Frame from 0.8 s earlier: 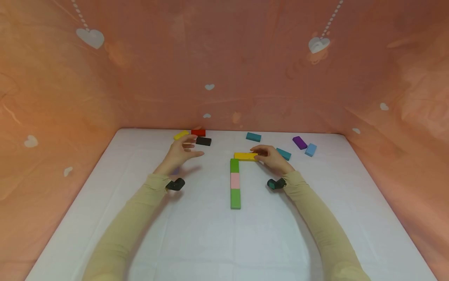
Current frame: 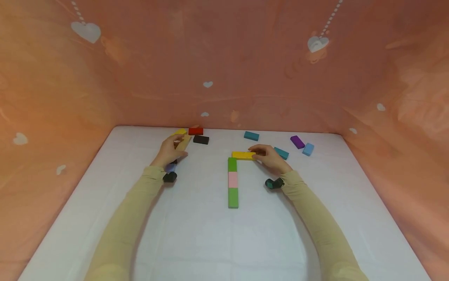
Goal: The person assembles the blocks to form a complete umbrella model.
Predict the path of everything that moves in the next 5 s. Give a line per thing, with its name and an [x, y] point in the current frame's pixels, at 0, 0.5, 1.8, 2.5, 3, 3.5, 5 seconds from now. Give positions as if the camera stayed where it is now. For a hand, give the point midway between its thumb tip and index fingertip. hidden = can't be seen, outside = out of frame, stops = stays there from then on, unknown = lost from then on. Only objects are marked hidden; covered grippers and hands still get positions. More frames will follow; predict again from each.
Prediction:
long natural wood block: [183, 144] [184, 146] [206, 150] [216, 153] [219, 154] stops
left hand: [183, 144] [179, 146] [202, 151] [213, 153] [215, 153] [210, 152] [207, 151]

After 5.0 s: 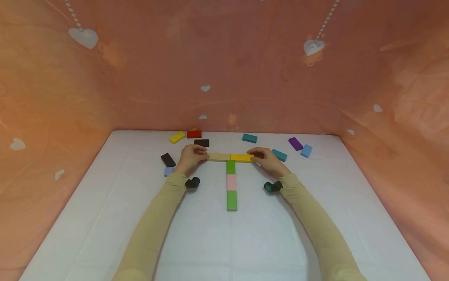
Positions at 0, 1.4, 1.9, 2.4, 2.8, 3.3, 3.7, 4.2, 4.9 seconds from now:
light blue block: [307, 151] [307, 151] [307, 150] [307, 150] [298, 144] [276, 143] [264, 149] [260, 155] [258, 153]
right hand: [246, 156] [300, 147] [304, 150] [304, 149] [294, 143] [273, 144] [260, 151] [257, 155] [255, 153]

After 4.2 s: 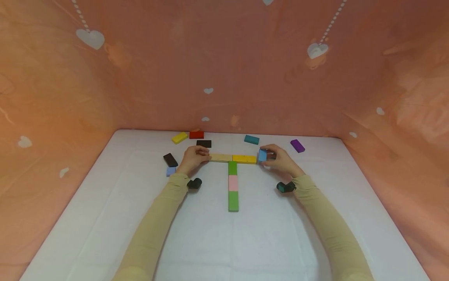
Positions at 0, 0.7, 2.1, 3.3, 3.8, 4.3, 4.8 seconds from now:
teal block: [281, 157] [281, 157] [281, 157] [281, 157] [282, 156] [283, 157] [280, 146]
right hand: [259, 156] [257, 155] [257, 152] [279, 153] [280, 155] [280, 156] [278, 146]

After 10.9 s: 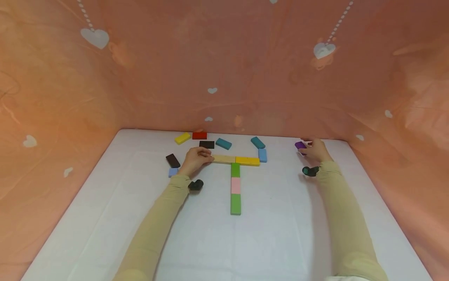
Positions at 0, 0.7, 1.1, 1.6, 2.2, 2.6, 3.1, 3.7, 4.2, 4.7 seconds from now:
purple block: [301, 147] [302, 149] [301, 149] [300, 146] [279, 131] [259, 129] [243, 137] [239, 144] stops
right hand: [297, 145] [301, 148] [299, 150] [295, 146] [274, 132] [254, 129] [238, 137] [235, 144] [240, 143] [241, 143]

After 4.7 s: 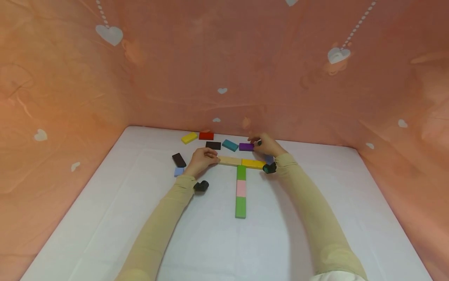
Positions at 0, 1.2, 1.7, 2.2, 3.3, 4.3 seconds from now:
purple block: [247, 147] [249, 139] stops
right hand: [248, 145] [252, 137] [253, 137] [255, 136] [254, 136] [272, 148]

